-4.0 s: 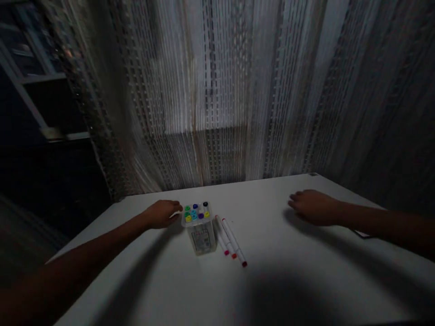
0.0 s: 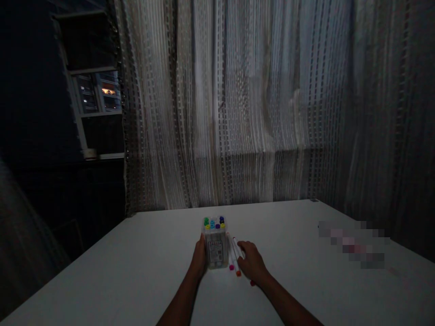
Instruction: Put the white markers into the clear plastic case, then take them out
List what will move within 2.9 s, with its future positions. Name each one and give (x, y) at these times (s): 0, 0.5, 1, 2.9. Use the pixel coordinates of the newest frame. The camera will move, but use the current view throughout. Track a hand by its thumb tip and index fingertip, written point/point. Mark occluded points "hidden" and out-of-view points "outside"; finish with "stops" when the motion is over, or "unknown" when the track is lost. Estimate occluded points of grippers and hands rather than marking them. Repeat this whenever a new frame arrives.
white marker with red cap: (241, 255) (246, 253) (252, 259) (239, 198)
right hand: (243, 258)/(237, 243) (242, 247)/(239, 239) (246, 236)/(243, 241) (243, 191)/(248, 182)

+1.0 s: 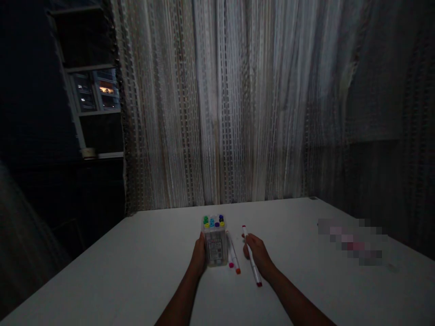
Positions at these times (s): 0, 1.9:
white marker with red cap: (251, 256) (239, 196)
right hand: (245, 233)/(243, 239) (243, 189)/(247, 180)

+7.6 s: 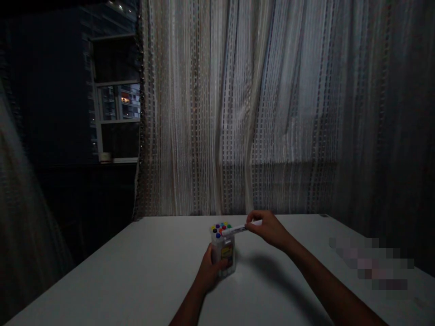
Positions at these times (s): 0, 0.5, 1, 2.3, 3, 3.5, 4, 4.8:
clear plastic marker case: (224, 253) (224, 253) (226, 257) (222, 255) (229, 250) (221, 255) (229, 242) (212, 250)
white marker with pink cap: (236, 230) (225, 223) hidden hidden hidden hidden hidden hidden
white marker with yellow cap: hidden hidden hidden (314, 229) (294, 221) (264, 243) (284, 255) (284, 255)
bunch of white markers: hidden hidden hidden (229, 253) (242, 249) (232, 253) (238, 248) (232, 257)
left hand: (228, 259)/(223, 242) (232, 263)/(225, 243) (235, 270)/(226, 245) (215, 256)/(211, 241) (230, 256)/(230, 239) (218, 259)/(215, 238) (228, 232)/(220, 219) (209, 242)/(204, 233)
right hand: (246, 224)/(248, 225) (220, 224)/(224, 224) (212, 239)/(214, 224) (243, 237)/(243, 239) (288, 228)/(285, 230) (249, 236)/(250, 244) (251, 233)/(249, 227) (244, 272)/(240, 250)

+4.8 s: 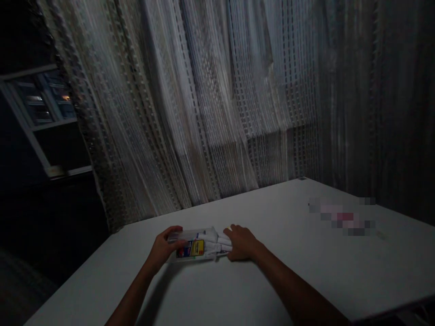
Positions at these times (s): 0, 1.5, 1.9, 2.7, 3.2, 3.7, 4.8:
clear plastic marker case: (192, 245) (167, 260) (147, 276) (146, 276) (161, 271) (161, 271) (184, 267)
white marker with pink cap: hidden hidden hidden hidden (237, 259) (244, 252) hidden
bunch of white markers: (217, 244) (215, 248) (208, 253) (207, 256) (220, 245) (233, 235) (239, 237)
white marker with green cap: hidden (202, 263) (202, 263) (202, 263) (235, 310) (238, 272) (237, 280)
left hand: (186, 239)/(182, 229) (163, 259)/(164, 244) (142, 272)/(141, 258) (185, 272)/(184, 248) (223, 275)/(231, 263) (226, 274)/(227, 260) (178, 276)/(182, 249)
right hand: (230, 256)/(225, 235) (231, 256)/(222, 239) (227, 261)/(220, 240) (200, 276)/(204, 240) (224, 255)/(224, 231) (232, 240)/(237, 223) (205, 259)/(204, 257)

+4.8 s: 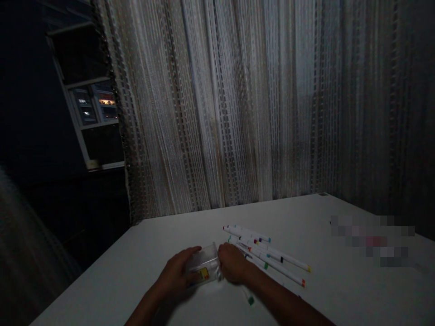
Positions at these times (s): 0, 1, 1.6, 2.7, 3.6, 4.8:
clear plastic marker case: (201, 266) hidden (161, 243) stops
white marker with pink cap: hidden (269, 296) (269, 296) (263, 295) (236, 273) (223, 274)
white marker with yellow cap: (285, 257) hidden hidden hidden hidden (241, 225)
bunch of white markers: (255, 245) (257, 247) (244, 237) (252, 242) (254, 247) (241, 227)
white marker with green cap: (245, 292) (245, 292) (238, 276) (228, 270) (227, 289) (218, 252)
right hand: (221, 261)/(219, 259) (270, 265)/(272, 246) (249, 238)/(252, 230) (261, 240)/(261, 238) (251, 236)/(253, 235) (253, 246)/(256, 246)

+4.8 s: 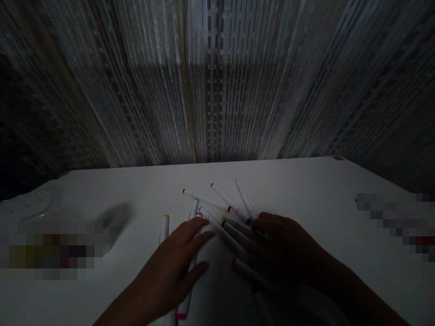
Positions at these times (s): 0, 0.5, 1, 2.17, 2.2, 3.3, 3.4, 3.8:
white marker with orange cap: (257, 277) (257, 277) (244, 279) (245, 248) (245, 248) (245, 248) (245, 248) (246, 237)
white marker with pink cap: (190, 272) (187, 271) (190, 267) (192, 268) (192, 268) (217, 276) stops
white marker with yellow cap: (243, 231) (237, 225) (246, 228) stops
white marker with green cap: (190, 222) (189, 219) (172, 260) (168, 279) (168, 279) (193, 275) stops
white marker with dark blue cap: (263, 308) (263, 308) hidden (227, 295) (224, 297) (226, 285) stops
left hand: (202, 259)/(216, 232) (199, 251)/(210, 226) (199, 246)/(205, 227) (197, 245)/(203, 230) (196, 246)/(204, 230) (201, 258)/(216, 248) (200, 255)/(214, 245) (204, 263)/(219, 246)
right hand: (250, 241)/(254, 239) (255, 240)/(250, 244) (254, 289)/(267, 286) (231, 292)/(233, 281) (232, 294)/(231, 283) (231, 261)/(221, 249) (232, 261)/(220, 247) (257, 240)/(254, 244)

